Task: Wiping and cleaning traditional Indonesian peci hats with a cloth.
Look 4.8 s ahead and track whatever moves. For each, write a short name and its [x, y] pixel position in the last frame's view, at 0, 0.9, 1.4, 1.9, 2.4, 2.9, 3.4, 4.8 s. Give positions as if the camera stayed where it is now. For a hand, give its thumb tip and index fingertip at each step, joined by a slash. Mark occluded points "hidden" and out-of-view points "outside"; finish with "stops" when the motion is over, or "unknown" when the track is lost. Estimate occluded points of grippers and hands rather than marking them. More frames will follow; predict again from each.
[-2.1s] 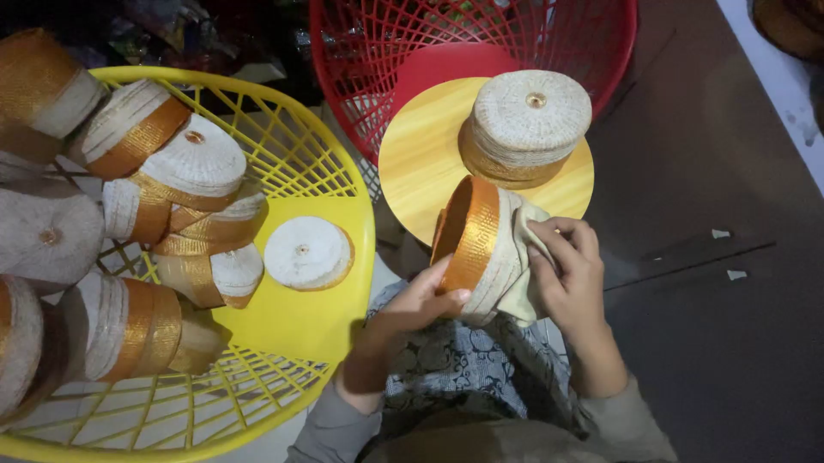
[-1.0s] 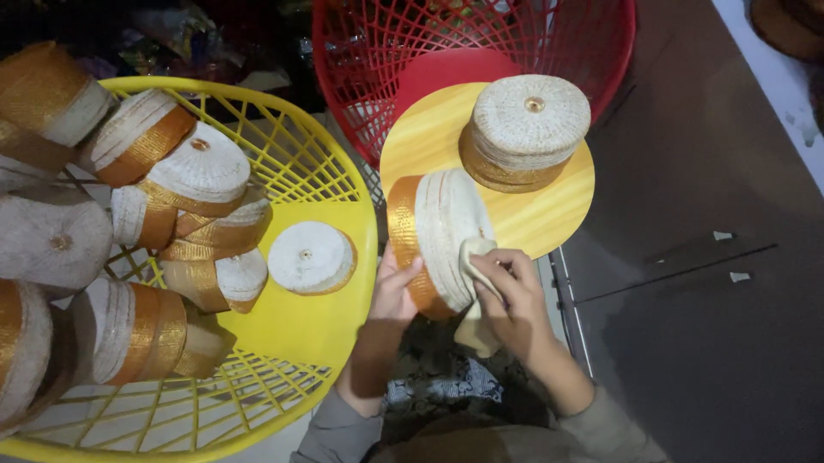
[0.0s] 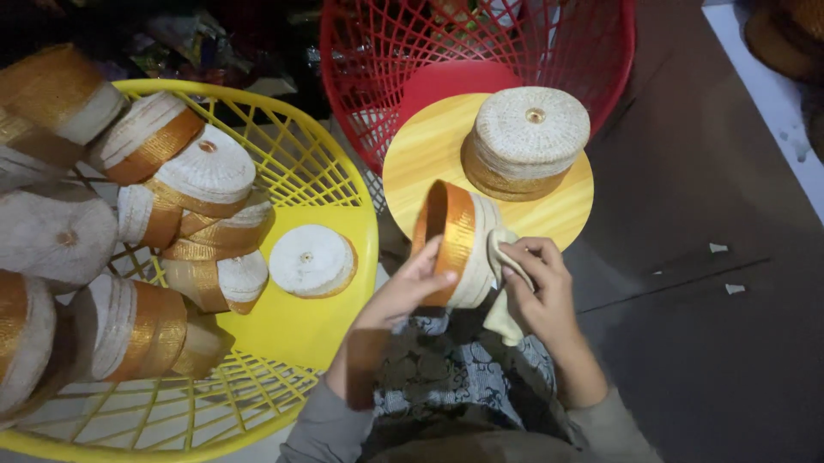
white peci hat with gold band: [457, 244] [457, 242] [471, 272] [459, 265] [451, 267] [460, 270] [458, 265] [453, 271]
pale green cloth: [506, 286] [506, 283] [523, 268] [504, 277] [484, 300] [478, 303] [503, 280] [502, 269]
left hand: [456, 275]/[464, 236] [460, 282]/[463, 256] [462, 314]/[479, 293] [447, 294]/[454, 268] [435, 274]/[440, 255] [436, 266]/[412, 238] [452, 282]/[410, 234] [455, 303]/[425, 243]
right hand: [510, 272]/[504, 248] [512, 271]/[505, 243] [531, 257]/[527, 230] [514, 276]/[504, 247] [485, 299]/[472, 276] [476, 293]/[468, 270] [502, 267]/[498, 243] [511, 260]/[507, 232]

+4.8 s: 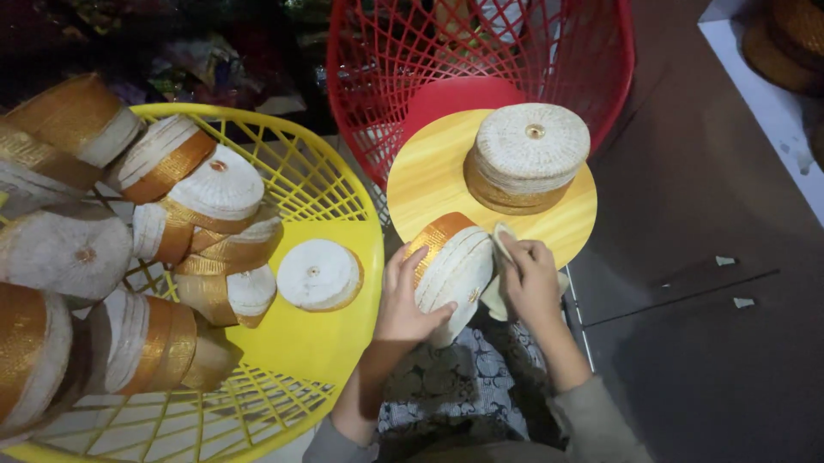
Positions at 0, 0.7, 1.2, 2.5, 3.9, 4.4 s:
white peci hat with gold band: [451, 275] [458, 266] [453, 283] [441, 249] [425, 268] [426, 270]
pale green cloth: [500, 273] [499, 278] [495, 270] [476, 282] [491, 284] [478, 278]
left hand: [453, 307]/[422, 248] [442, 289]/[409, 249] [445, 264]/[422, 224] [444, 271]/[394, 224] [445, 308]/[425, 242] [455, 306]/[440, 243]
right hand: [509, 264]/[503, 236] [492, 274]/[484, 248] [486, 295]/[463, 272] [479, 288]/[468, 258] [492, 282]/[478, 256] [484, 292]/[463, 266]

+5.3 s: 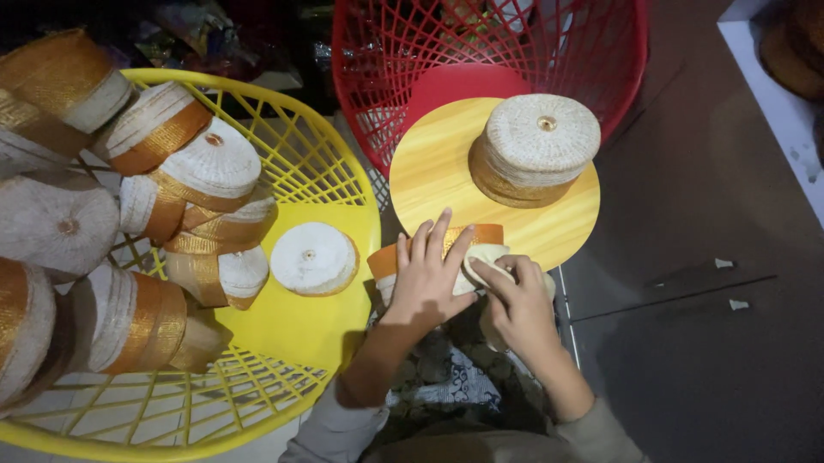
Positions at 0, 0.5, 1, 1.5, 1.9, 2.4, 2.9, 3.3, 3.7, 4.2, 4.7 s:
white peci hat with gold band: [440, 261] [445, 262] [441, 258] [459, 242] [457, 242] [445, 251] [440, 258] [434, 254] [434, 254] [456, 252] [447, 264]
pale green cloth: [494, 278] [509, 273] [509, 279] [525, 272] [479, 281] [503, 272] [509, 268] [466, 274] [487, 270] [513, 274] [484, 277]
left hand: [473, 296]/[469, 226] [473, 298]/[461, 235] [470, 290]/[455, 232] [460, 289]/[409, 224] [451, 285]/[429, 216] [447, 296]/[417, 227] [456, 294]/[431, 225] [455, 289]/[443, 221] [459, 285]/[436, 224] [457, 293]/[427, 223] [465, 304]/[461, 227]
right hand: [492, 293]/[474, 264] [511, 279]/[499, 249] [513, 279]/[501, 252] [530, 261]/[528, 236] [482, 300]/[462, 271] [506, 275]/[495, 248] [509, 269]/[499, 241] [475, 296]/[456, 265] [493, 277]/[480, 247] [518, 269]/[510, 243] [487, 301]/[468, 269]

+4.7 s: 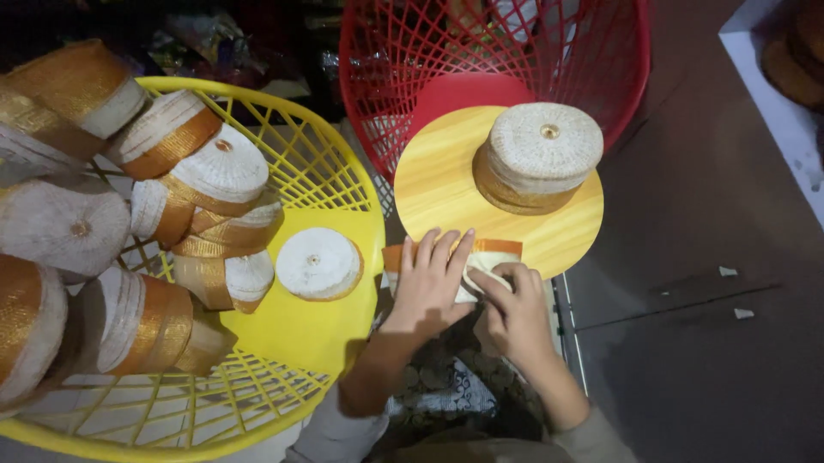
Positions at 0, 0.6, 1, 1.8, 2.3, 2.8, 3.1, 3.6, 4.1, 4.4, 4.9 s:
white peci hat with gold band: [453, 268] [455, 268] [460, 258] [458, 255] [491, 250] [534, 237] [535, 227] [529, 223] [527, 236] [514, 240] [519, 244]
pale green cloth: [489, 280] [514, 264] [525, 270] [519, 267] [536, 257] [600, 242] [588, 235] [580, 243] [581, 247] [549, 253] [569, 260]
left hand: [471, 307]/[468, 232] [483, 301]/[471, 230] [475, 295]/[452, 228] [470, 292]/[426, 239] [495, 288]/[469, 224] [532, 277]/[498, 217] [537, 273]/[534, 196] [524, 269]/[511, 196] [516, 282]/[510, 212] [518, 285]/[526, 210] [525, 295]/[545, 219]
right hand: [492, 305]/[474, 273] [509, 282]/[496, 254] [530, 279]/[518, 247] [524, 273]/[515, 241] [535, 281]/[523, 246] [597, 268]/[590, 232] [583, 263]/[572, 226] [579, 268]/[570, 235] [579, 274]/[571, 234] [541, 277]/[528, 242] [550, 284]/[538, 245]

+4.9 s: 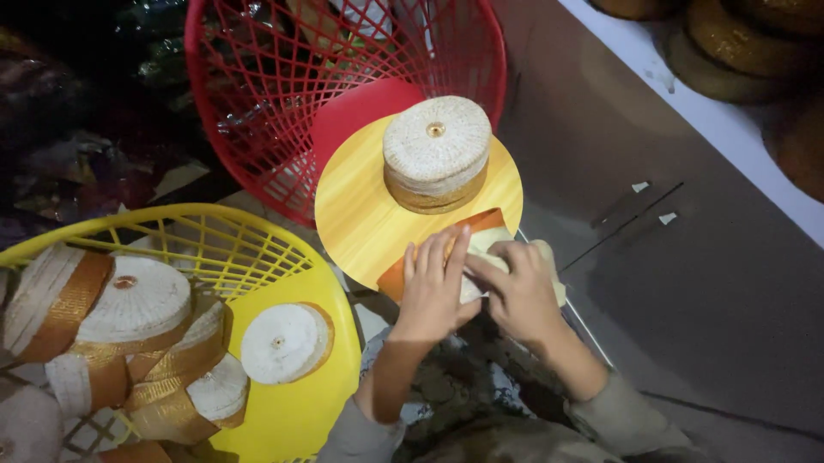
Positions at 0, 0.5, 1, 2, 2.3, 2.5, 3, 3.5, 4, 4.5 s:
white peci hat with gold band: [451, 260] [441, 268] [475, 258] [455, 268] [450, 264] [432, 256] [431, 198] [462, 133] [437, 127] [436, 136]
pale green cloth: [502, 257] [497, 255] [525, 232] [509, 265] [536, 242] [527, 240] [489, 234] [455, 230] stops
left hand: [478, 304]/[463, 229] [474, 305]/[464, 241] [484, 305]/[439, 240] [469, 288]/[465, 261] [447, 289]/[445, 267] [398, 279]/[393, 259] [368, 225]/[342, 199] [409, 183]/[392, 160] [387, 176]/[379, 163] [405, 185]/[380, 168]
right hand: [495, 286]/[467, 257] [493, 282]/[466, 257] [533, 251]/[513, 223] [506, 295]/[482, 276] [526, 254]/[503, 232] [518, 259]/[489, 228] [505, 214]/[497, 194] [532, 106]/[525, 81] [494, 77]/[474, 77] [483, 97]/[471, 93]

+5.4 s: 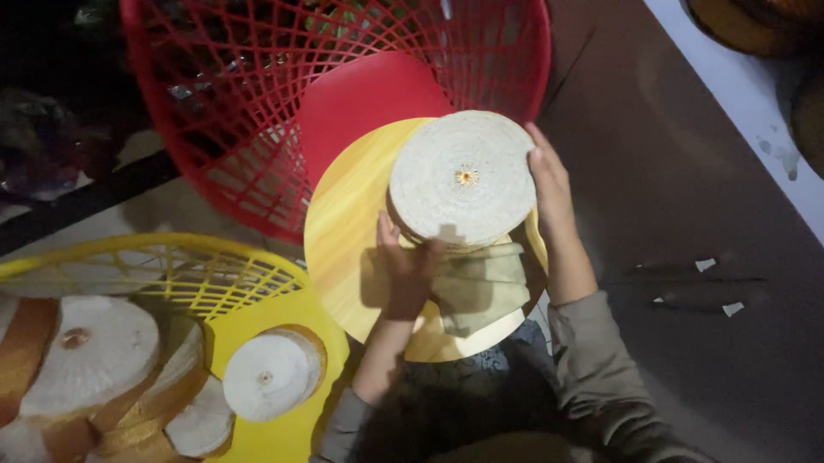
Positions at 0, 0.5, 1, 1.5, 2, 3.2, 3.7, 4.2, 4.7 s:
pale green cloth: [479, 286] [479, 286] [479, 286] [479, 286] [479, 286] [479, 286] [479, 286] [479, 286] [445, 322]
white peci hat with gold band: [273, 373] [273, 373] [273, 373] [273, 373] [273, 373] [265, 400] [328, 380] [394, 347] [385, 352]
left hand: [440, 236]/[396, 199] [435, 286]/[426, 251] [433, 313]/[400, 278] [356, 387]/[336, 357] [304, 402]/[264, 388] [279, 430]/[218, 415] [328, 424]/[296, 382] [410, 368]/[370, 338] [396, 370]/[372, 336]
right hand: [534, 149]/[528, 127] [479, 268]/[511, 233] [438, 321]/[452, 277] [359, 395]/[336, 363] [321, 398]/[288, 373] [316, 447]/[300, 415] [420, 390]/[395, 372] [452, 327]/[453, 281] [443, 343]/[455, 308]

